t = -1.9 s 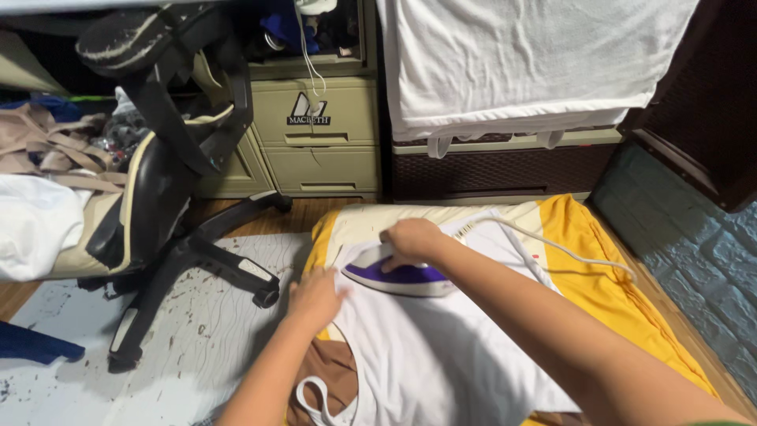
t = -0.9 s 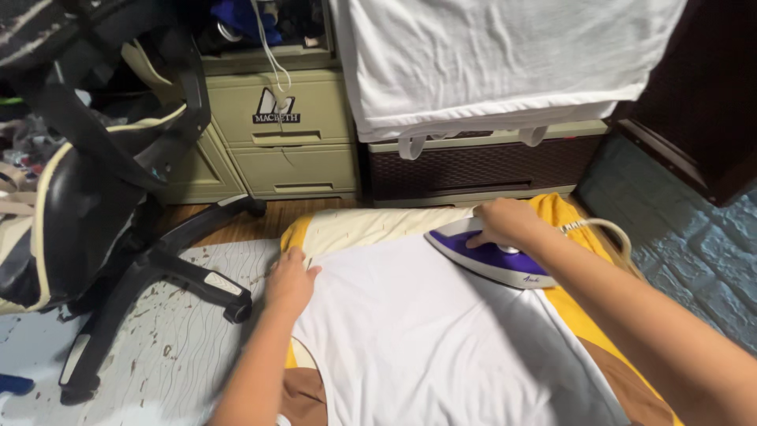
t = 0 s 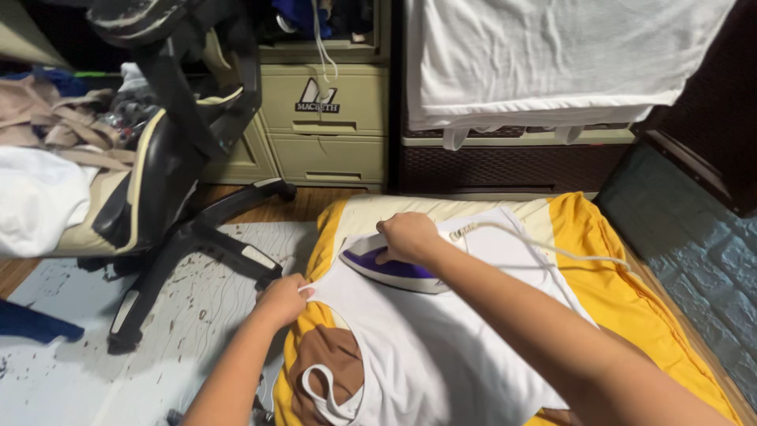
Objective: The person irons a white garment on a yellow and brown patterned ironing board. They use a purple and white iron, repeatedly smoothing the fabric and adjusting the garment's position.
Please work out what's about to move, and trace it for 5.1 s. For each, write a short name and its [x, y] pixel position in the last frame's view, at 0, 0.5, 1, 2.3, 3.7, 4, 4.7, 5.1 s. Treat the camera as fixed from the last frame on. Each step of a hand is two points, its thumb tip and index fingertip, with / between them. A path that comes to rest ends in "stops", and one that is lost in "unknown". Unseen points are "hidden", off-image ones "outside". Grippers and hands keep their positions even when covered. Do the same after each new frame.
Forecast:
purple and white iron: [397, 265] [370, 282] [407, 255] [545, 266] [424, 283] [402, 289] [411, 281] [399, 291]
left hand: [312, 289]/[304, 285] [304, 287]/[302, 285] [307, 283]/[305, 282] [349, 264]/[348, 241] [352, 338]/[321, 293] [354, 336]/[312, 295] [354, 344]/[310, 297] [356, 344]/[313, 297]
right hand: [380, 264]/[384, 235] [360, 290]/[353, 258] [382, 249]/[398, 225] [519, 244]/[545, 231] [418, 292]/[418, 260] [402, 298]/[385, 266] [400, 288]/[402, 254] [389, 297]/[393, 266]

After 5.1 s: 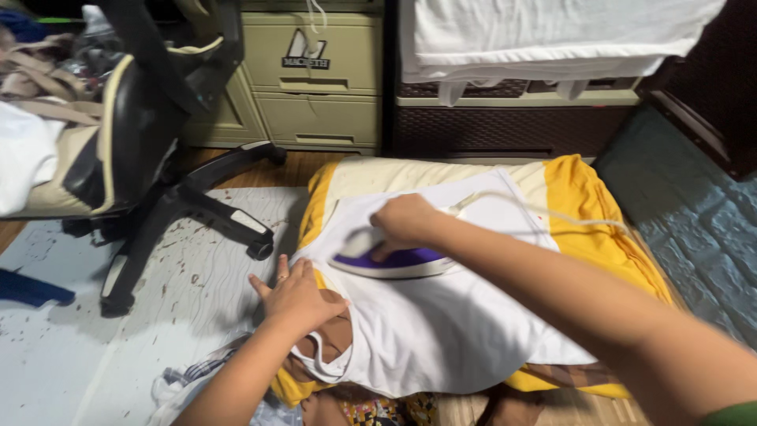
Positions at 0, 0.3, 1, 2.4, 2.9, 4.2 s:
purple and white iron: [392, 256] [403, 272] [457, 231] [506, 219] [549, 225] [550, 230]
left hand: [347, 308]/[303, 261] [345, 309]/[301, 260] [348, 308]/[308, 275] [352, 291]/[322, 274] stops
right hand: [381, 261]/[386, 230] [401, 282]/[390, 252] [431, 226]/[448, 202] [482, 213]/[496, 184] [522, 205]/[549, 187] [525, 212]/[553, 194]

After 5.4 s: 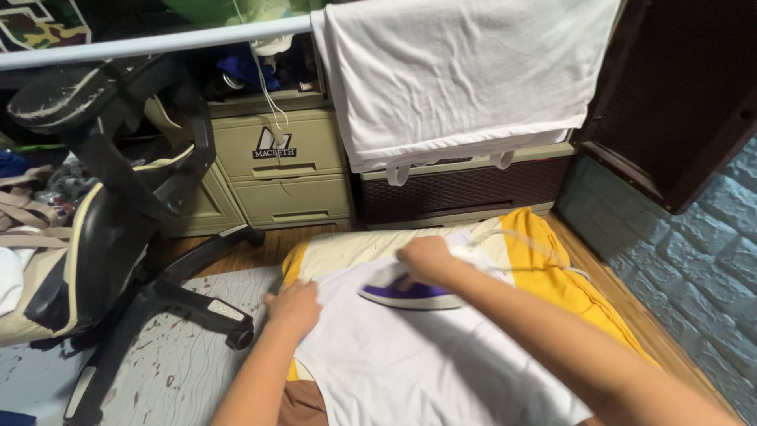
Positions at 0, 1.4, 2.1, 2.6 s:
purple and white iron: [414, 289] [363, 284] [378, 276] [382, 301]
left hand: [322, 309]/[317, 300] [307, 281]/[292, 271] [309, 275]/[294, 270] [292, 292]/[282, 292]
right hand: [405, 292]/[407, 264] [352, 285]/[357, 259] [370, 280]/[369, 249] [376, 308]/[372, 278]

